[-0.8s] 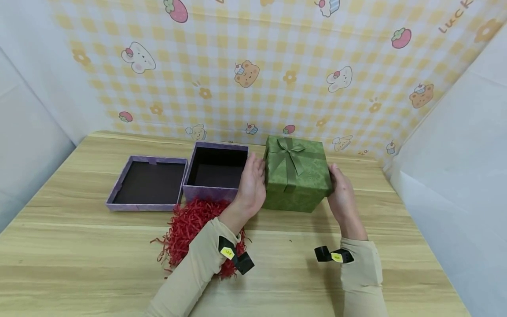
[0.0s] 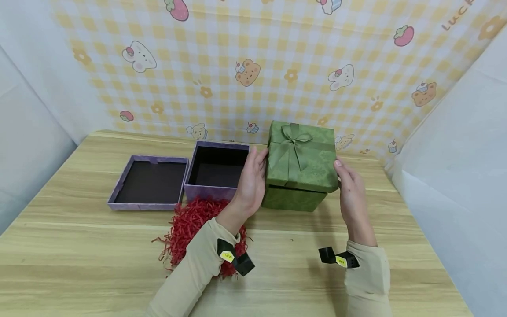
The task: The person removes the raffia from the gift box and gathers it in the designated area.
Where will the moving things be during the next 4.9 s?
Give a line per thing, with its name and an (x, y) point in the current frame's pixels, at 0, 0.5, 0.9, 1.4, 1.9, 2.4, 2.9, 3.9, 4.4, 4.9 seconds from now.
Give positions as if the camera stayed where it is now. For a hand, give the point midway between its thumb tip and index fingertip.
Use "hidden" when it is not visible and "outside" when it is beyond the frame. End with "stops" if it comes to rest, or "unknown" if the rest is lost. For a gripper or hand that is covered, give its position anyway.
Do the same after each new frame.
green gift box lid with bow: (302, 156) (299, 151) (300, 148) (300, 147) (306, 152) (311, 175) (304, 161) (364, 169) (361, 179) (360, 187)
left hand: (258, 148) (258, 144) (256, 140) (253, 138) (256, 142) (257, 139) (257, 138) (274, 169) (275, 173) (275, 174)
right hand: (332, 158) (335, 158) (332, 157) (338, 157) (337, 157) (345, 151) (342, 153) (402, 172) unknown

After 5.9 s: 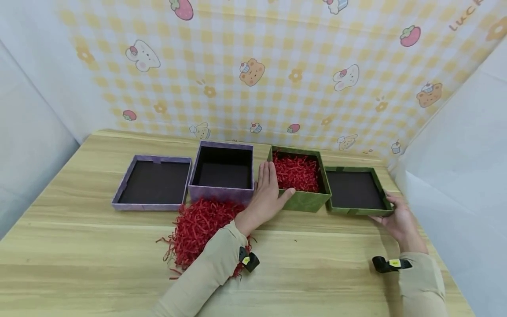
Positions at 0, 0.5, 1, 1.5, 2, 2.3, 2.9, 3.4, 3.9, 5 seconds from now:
left hand: (280, 175) (280, 175) (280, 175) (280, 176) (281, 176) (280, 176) (283, 174) (292, 168) (291, 175) (301, 182)

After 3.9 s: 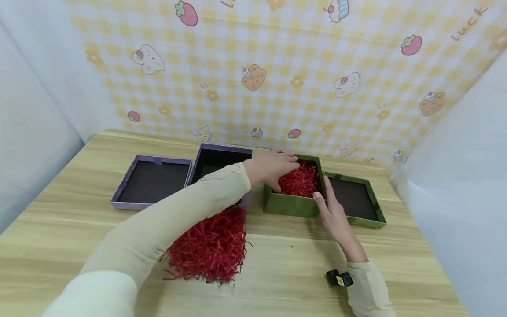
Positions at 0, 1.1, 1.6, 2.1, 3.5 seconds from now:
left hand: (289, 179) (300, 187) (299, 186) (298, 188) (301, 183)

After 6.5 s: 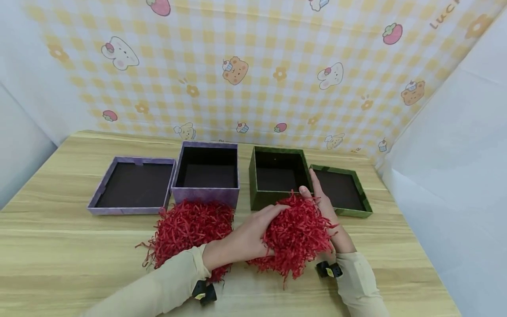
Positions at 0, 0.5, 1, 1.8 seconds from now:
clump of red raffia: (295, 236) (288, 243) (285, 245) (283, 245)
left hand: (286, 231) (281, 239) (279, 241) (278, 234)

